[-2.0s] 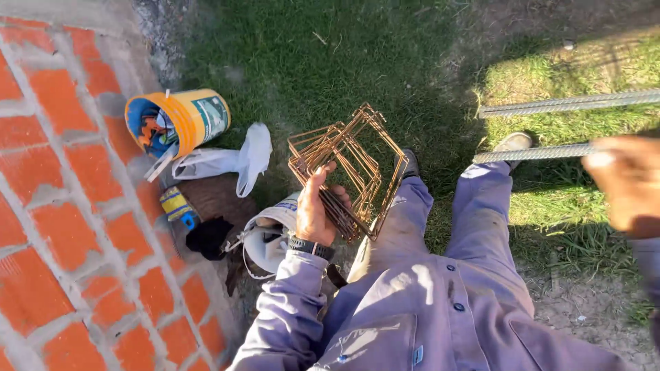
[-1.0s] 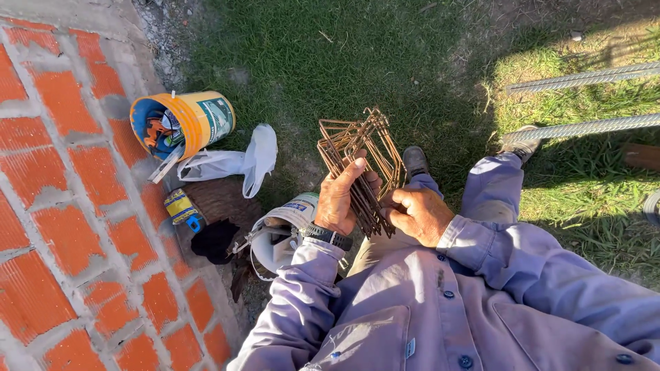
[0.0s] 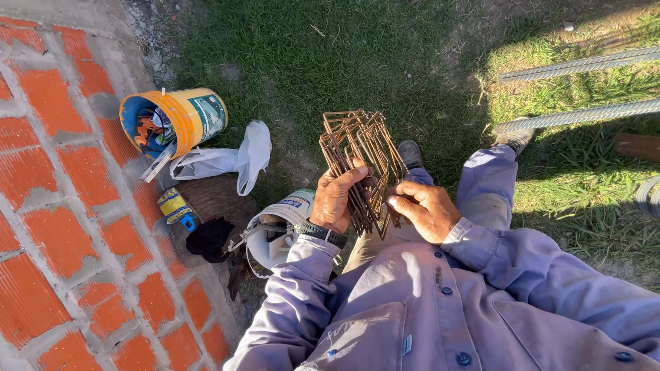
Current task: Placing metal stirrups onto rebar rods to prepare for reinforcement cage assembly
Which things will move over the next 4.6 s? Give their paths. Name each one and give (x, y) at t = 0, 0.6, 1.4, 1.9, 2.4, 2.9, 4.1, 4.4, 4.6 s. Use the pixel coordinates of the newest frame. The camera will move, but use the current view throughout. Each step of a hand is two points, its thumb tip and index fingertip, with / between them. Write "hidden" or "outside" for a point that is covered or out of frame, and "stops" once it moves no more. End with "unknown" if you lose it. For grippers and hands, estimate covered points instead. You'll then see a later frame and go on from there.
bundle of rusty wire stirrups: (358, 170) (344, 168) (350, 166) (351, 162) (348, 160) (352, 160) (355, 154) (349, 154) (343, 156)
rusty wire stirrup: hidden (400, 144) (426, 128) (443, 117) (441, 113) (423, 119) (428, 117) (438, 119) (467, 116)
left hand: (368, 169)/(363, 165) (347, 169)/(345, 165) (350, 172)/(350, 168) (347, 168)/(351, 169) (343, 160)/(349, 168) (346, 160)/(352, 170) (364, 179)/(359, 180) (348, 164)/(347, 169) (337, 167)/(337, 164)
right hand: (394, 198)/(392, 196) (422, 178)/(418, 180) (453, 161)/(445, 163) (464, 149)/(455, 149) (464, 147)/(454, 148) (449, 145)/(441, 147) (437, 99)/(429, 108) (458, 140)/(446, 139) (465, 167)/(454, 164)

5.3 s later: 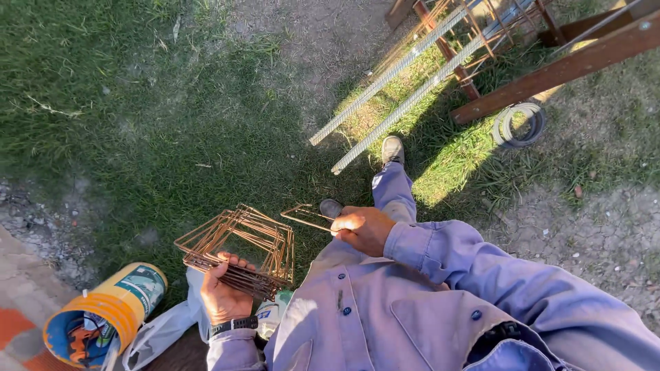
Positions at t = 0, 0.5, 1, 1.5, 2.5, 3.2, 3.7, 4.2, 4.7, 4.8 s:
bundle of rusty wire stirrups: (240, 250) (238, 251) (242, 258) (250, 252) (250, 251) (260, 250) (257, 251) (248, 267) stops
rusty wire stirrup: (311, 217) (315, 179) (371, 114) (437, 52) hidden hidden hidden hidden hidden hidden
rusty wire stirrup: hidden hidden hidden hidden hidden (288, 223) (302, 199) (145, 227) (176, 216) (225, 181)
left hand: (225, 268)/(224, 259) (228, 266)/(226, 257) (230, 270)/(228, 261) (239, 267)/(237, 260) (250, 256)/(244, 258) (251, 247)/(263, 250) (248, 251)/(259, 254) (238, 260)/(250, 260) stops
right hand: (339, 234)/(336, 235) (342, 195)/(339, 194) (394, 124)/(390, 124) (465, 66)/(453, 66) (368, 159)/(368, 156) (321, 239)/(320, 235) (322, 220)/(317, 213) (286, 103)/(271, 143) (307, 55)/(305, 86) (333, 47)/(331, 80)

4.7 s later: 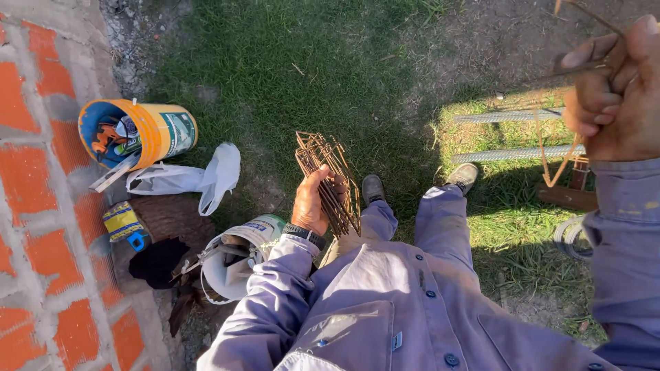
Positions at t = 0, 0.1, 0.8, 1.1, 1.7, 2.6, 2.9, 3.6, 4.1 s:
bundle of rusty wire stirrups: (328, 182) (329, 182) (338, 171) (330, 172) (313, 189) (330, 185) (342, 177) (351, 161) (341, 157)
rusty wire stirrup: (562, 93) (583, 95) outside (646, 204) (408, 99) (574, 113) (604, 112) (610, 123) hidden
left hand: (324, 170)/(332, 176) (325, 169)/(333, 176) (330, 160)/(334, 166) (323, 159)/(327, 167) (304, 179)/(309, 184) (314, 187)/(319, 186) (331, 178)/(333, 178) (346, 158)/(344, 158) (339, 150)/(338, 151)
right hand: (637, 36)/(568, 65) (648, 47)/(586, 77) outside (592, 171)/(561, 187) (531, 134)/(527, 139) (599, 111)/(591, 101) (639, 99)/(630, 90) unknown

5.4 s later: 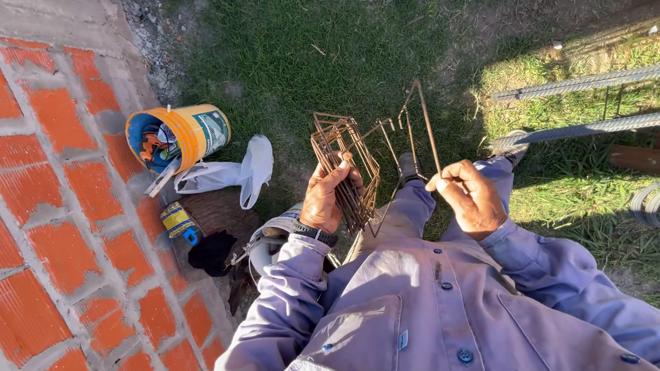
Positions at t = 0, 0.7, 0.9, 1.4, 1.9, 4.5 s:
bundle of rusty wire stirrups: (345, 170) (351, 161) (350, 165) (357, 160) (353, 172) hidden
rusty wire stirrup: (421, 134) (442, 163) (438, 161) (457, 145) (582, 103) hidden
left hand: (347, 163)/(348, 157) (337, 156)/(340, 157) (331, 151)/(336, 156) (337, 152)/(339, 155) (336, 161)/(342, 165) (440, 76)/(453, 74)
right hand: (439, 183)/(439, 185) (456, 196)/(448, 189) (447, 204)/(442, 198) (481, 182)/(473, 172) (608, 138)/(606, 125) outside

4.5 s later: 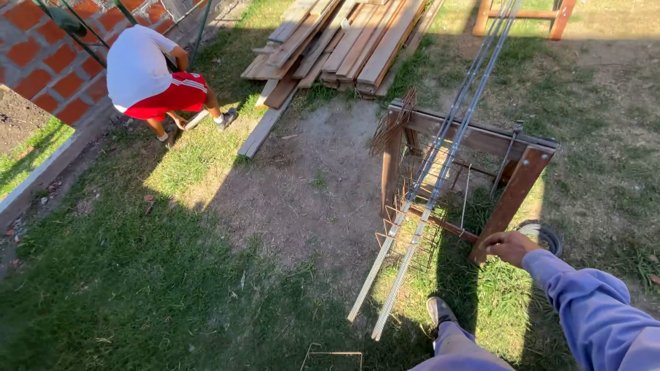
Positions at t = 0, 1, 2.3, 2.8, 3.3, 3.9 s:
rusty wire stirrup: (333, 360) (317, 345) (283, 368) (289, 369) (317, 334) (359, 337)
left hand: (316, 339)/(322, 331) outside unknown
right hand: (484, 249)/(480, 243) (368, 309)/(368, 294) outside outside outside (368, 329)/(371, 334)

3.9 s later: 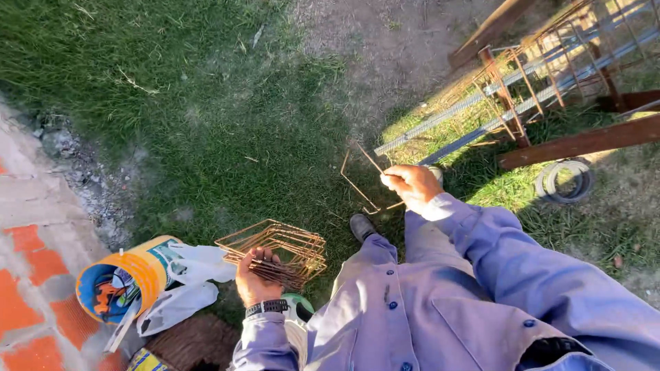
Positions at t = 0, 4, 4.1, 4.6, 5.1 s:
bundle of rusty wire stirrups: (273, 253) (292, 194) (291, 197) (280, 216) (273, 242)
rusty wire stirrup: hidden (307, 186) (305, 189) (294, 202) (286, 216)
left hand: (253, 252)/(254, 252) (310, 203)/(303, 195) (309, 206)/(302, 202) (296, 222)/(291, 222) (268, 234)/(263, 232)
right hand: (385, 178)/(385, 183) (339, 227)/(337, 221) (337, 231)/(336, 223) (325, 238)/(324, 229) (327, 247)/(328, 242)

